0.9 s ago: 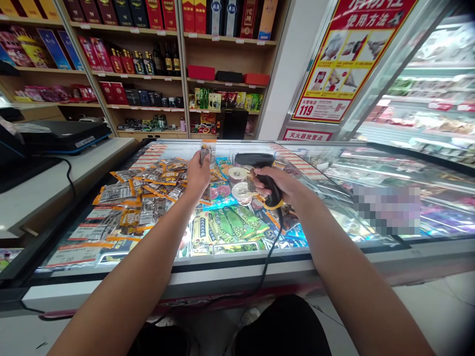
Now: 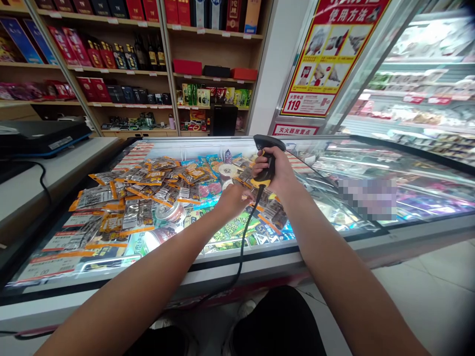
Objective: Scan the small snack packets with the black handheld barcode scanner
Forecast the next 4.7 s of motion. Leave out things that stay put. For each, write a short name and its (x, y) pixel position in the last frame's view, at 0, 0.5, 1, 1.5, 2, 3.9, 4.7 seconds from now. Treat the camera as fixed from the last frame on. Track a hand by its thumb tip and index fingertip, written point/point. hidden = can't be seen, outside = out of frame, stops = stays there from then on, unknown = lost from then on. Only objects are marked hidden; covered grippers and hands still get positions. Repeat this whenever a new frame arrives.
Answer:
black handheld barcode scanner: (269, 155) (266, 154) (252, 168) (254, 174) (245, 173) (253, 164) (250, 172)
orange-edged snack packet: (246, 185) (223, 156) (203, 143) hidden hidden hidden hidden
left hand: (250, 199)/(253, 201) (220, 169)/(224, 166) (202, 157)/(206, 154) (181, 165)/(178, 161) (239, 187)/(234, 183) unknown
right hand: (261, 148)/(265, 153) (257, 152)/(259, 155) (243, 171)/(250, 175) (244, 173)/(249, 177) (236, 168)/(232, 175) (243, 166)/(240, 166) (240, 178)/(245, 178)

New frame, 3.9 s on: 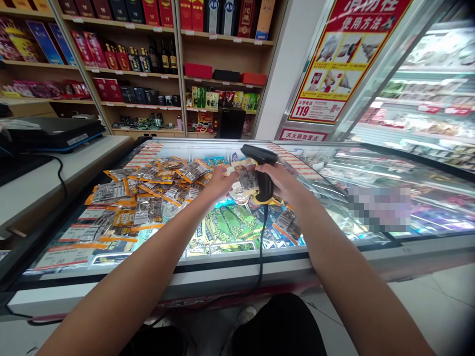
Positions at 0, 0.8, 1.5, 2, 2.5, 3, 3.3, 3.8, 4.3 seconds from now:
black handheld barcode scanner: (263, 168) (261, 175) (274, 178) (263, 169) (262, 174) (272, 168) (270, 177) (262, 177) (266, 170)
orange-edged snack packet: hidden hidden hidden (249, 180) (225, 162) (196, 143) hidden hidden hidden
orange-edged snack packet: hidden hidden hidden hidden hidden hidden hidden (247, 190) (235, 172)
right hand: (253, 169)/(250, 169) (250, 181)/(255, 181) (266, 176)/(269, 180) (257, 167)/(254, 166) (254, 177)/(256, 181) (266, 165)/(265, 171) (262, 175)/(266, 181) (252, 176)/(255, 176) (259, 171)/(255, 165)

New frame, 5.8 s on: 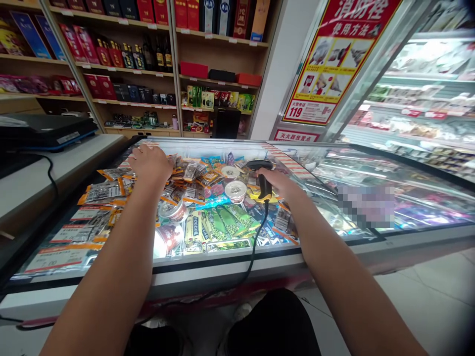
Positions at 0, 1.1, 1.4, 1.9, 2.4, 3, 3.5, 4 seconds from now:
black handheld barcode scanner: (263, 175) (257, 172) (260, 167) (267, 172) (269, 170) (271, 162) (257, 172) (258, 175)
orange-edged snack packet: hidden (216, 161) (211, 153) hidden hidden hidden hidden hidden
orange-edged snack packet: hidden hidden hidden hidden hidden (255, 195) (222, 164) (211, 152)
left hand: (173, 159)/(159, 155) (215, 162)/(214, 160) (205, 153)/(208, 151) (179, 156)/(174, 152) (246, 208)/(249, 203) (251, 189)/(250, 194) (227, 173)/(225, 173) (215, 160)/(213, 158)
right hand: (253, 172)/(256, 173) (250, 175)/(249, 173) (254, 167)/(250, 166) (261, 168)/(262, 169) (262, 167)/(264, 166) (265, 159)/(266, 160) (250, 177)/(248, 170) (252, 180)/(251, 179)

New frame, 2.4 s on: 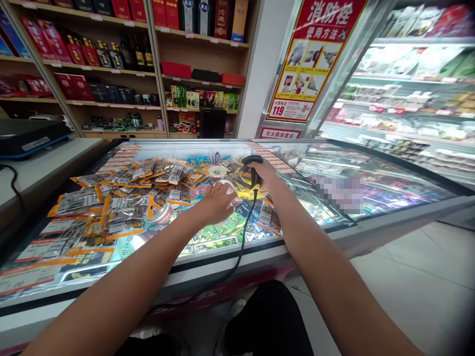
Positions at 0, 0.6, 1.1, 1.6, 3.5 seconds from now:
black handheld barcode scanner: (254, 168) (255, 161) (242, 171) (242, 174) hidden
orange-edged snack packet: hidden (241, 193) (207, 165) (196, 154) hidden
left hand: (233, 207)/(236, 202) (237, 188)/(236, 193) (212, 174)/(211, 173) (200, 161)/(198, 159) (219, 203)/(219, 196)
right hand: (247, 166)/(249, 165) (249, 159)/(250, 159) (234, 176)/(233, 169) (237, 179)/(236, 178) unknown

